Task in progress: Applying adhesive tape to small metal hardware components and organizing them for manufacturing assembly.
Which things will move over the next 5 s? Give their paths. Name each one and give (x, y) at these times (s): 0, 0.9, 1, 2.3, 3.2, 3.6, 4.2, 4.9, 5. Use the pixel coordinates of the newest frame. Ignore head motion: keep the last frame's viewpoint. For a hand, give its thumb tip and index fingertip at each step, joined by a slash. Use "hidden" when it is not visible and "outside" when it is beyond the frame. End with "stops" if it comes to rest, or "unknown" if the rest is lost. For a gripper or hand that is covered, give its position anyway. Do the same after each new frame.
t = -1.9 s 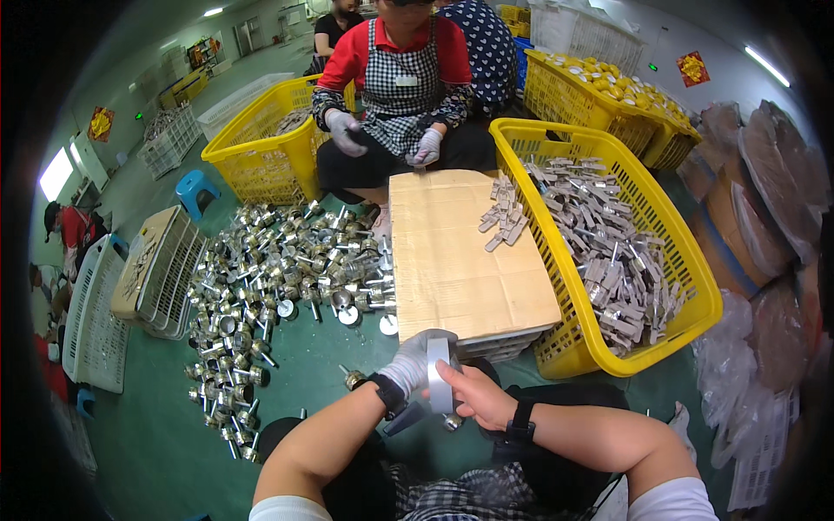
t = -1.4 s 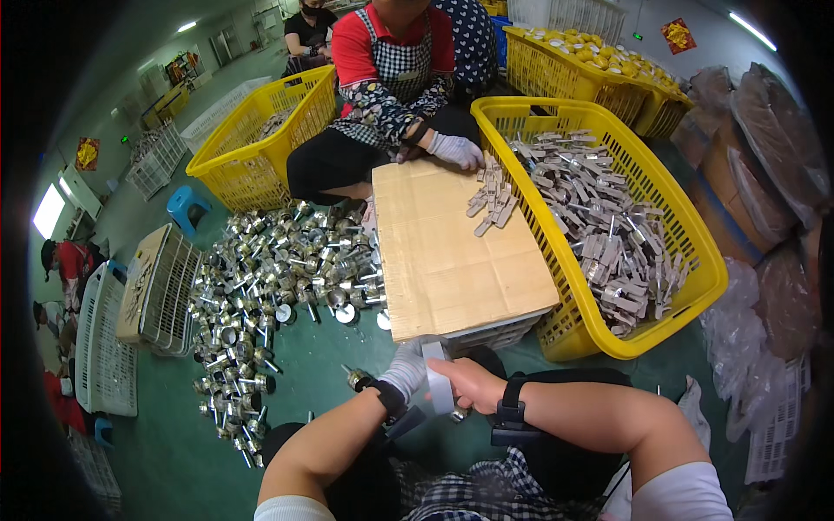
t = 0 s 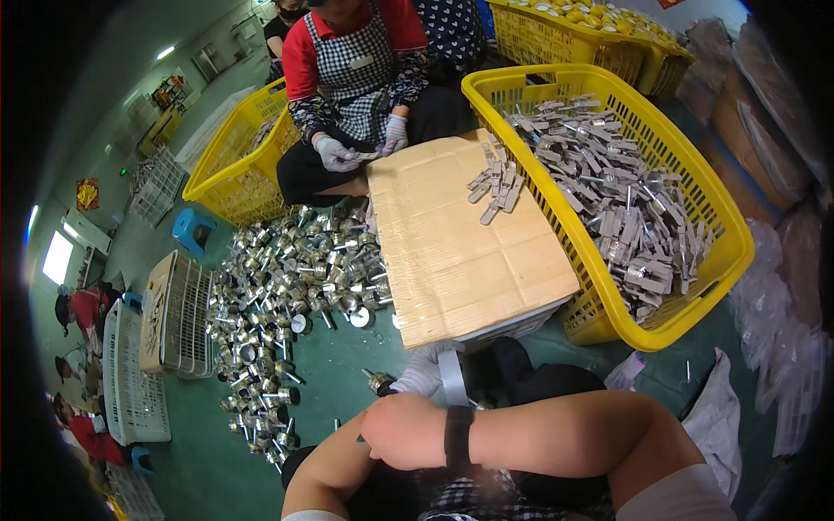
small pointed cutting blade: (361, 439) (376, 424) (376, 424) (383, 421) stops
right hand: (385, 443)/(383, 436) (396, 441)/(401, 424) (396, 441)/(402, 424) (398, 438)/(407, 421) stops

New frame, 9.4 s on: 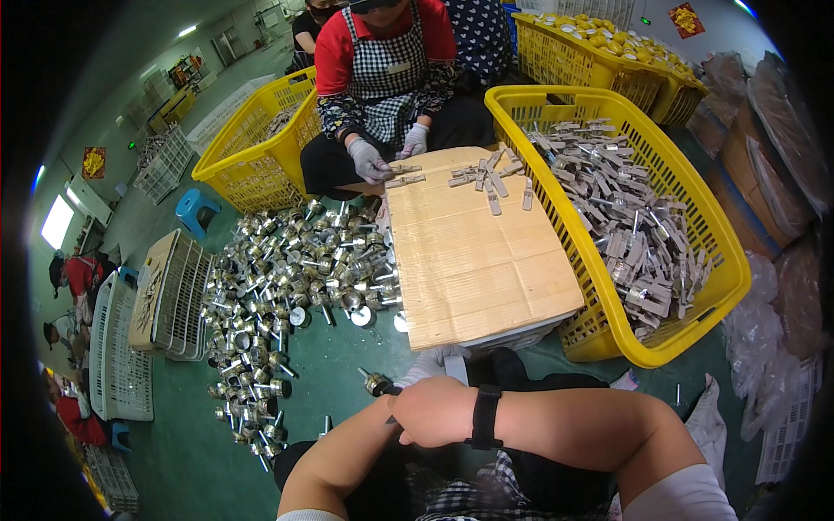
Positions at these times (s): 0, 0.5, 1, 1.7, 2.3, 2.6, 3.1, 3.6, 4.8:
roll of silver-grey tape: hidden (456, 365) (454, 391) hidden hidden hidden hidden hidden (464, 375)
small pointed cutting blade: (391, 419) (395, 410) (450, 329) hidden hidden hidden hidden hidden (374, 423)
right hand: (411, 439)/(415, 418) (415, 428)/(420, 409) (457, 357)/(478, 349) (361, 362)/(363, 349) (370, 363)/(370, 355) (381, 366)/(380, 357) (387, 367)/(386, 360) unknown

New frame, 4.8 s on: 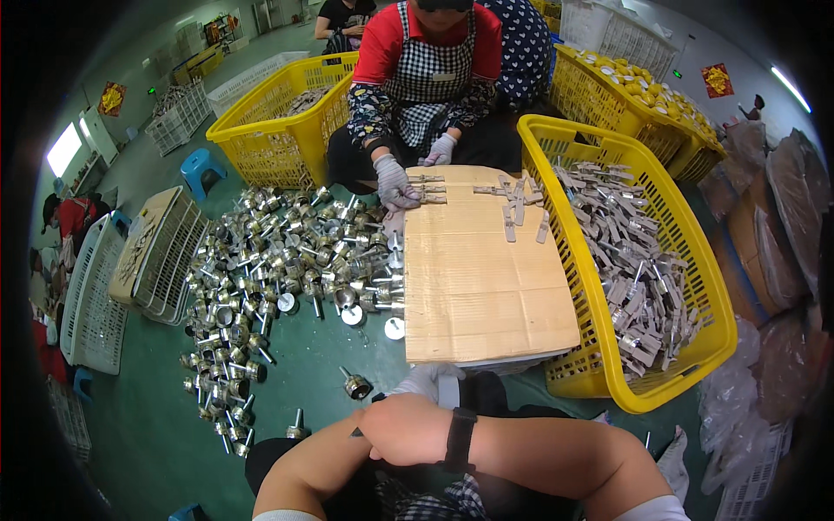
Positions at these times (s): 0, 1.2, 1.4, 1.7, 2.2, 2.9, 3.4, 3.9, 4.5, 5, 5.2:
roll of silver-grey tape: (448, 393) (440, 394) (440, 399) (441, 406) (436, 407) (427, 406) (427, 429) (429, 439) (431, 433) (435, 433) (438, 428)
small pointed cutting blade: (357, 432) (355, 435) (370, 411) (437, 315) (459, 324) hidden hidden hidden hidden hidden hidden
left hand: (462, 381)/(459, 380) (454, 390)/(456, 379) (447, 387)/(457, 380) (451, 388)/(459, 378) (448, 391)/(452, 377) (445, 388)/(449, 373) (449, 370)/(453, 362) (435, 367)/(445, 363) (444, 375)/(456, 372) (455, 385)/(460, 371) (450, 380)/(461, 369)
right hand: (383, 447)/(375, 429) (383, 449)/(373, 433) (393, 431)/(394, 418) (435, 342)/(448, 330) (454, 352)/(474, 343) (471, 362)/(477, 372) (438, 397)/(432, 393) (432, 421)/(438, 419) (422, 425)/(424, 411) (426, 427)/(426, 411) (429, 427)/(433, 411)

